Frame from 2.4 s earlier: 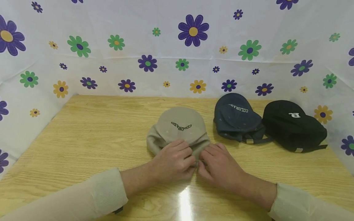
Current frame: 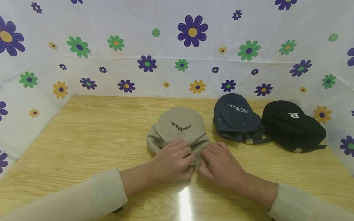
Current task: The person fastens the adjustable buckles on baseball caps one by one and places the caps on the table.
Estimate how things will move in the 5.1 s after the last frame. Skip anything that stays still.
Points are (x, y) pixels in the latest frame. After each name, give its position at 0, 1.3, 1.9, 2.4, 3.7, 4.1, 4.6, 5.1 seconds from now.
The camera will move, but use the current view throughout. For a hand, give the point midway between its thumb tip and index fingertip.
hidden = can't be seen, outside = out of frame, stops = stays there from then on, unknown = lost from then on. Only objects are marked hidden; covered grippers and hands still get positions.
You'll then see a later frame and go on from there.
right hand: (198, 158) (197, 159) (191, 159) (190, 160) (193, 160) stops

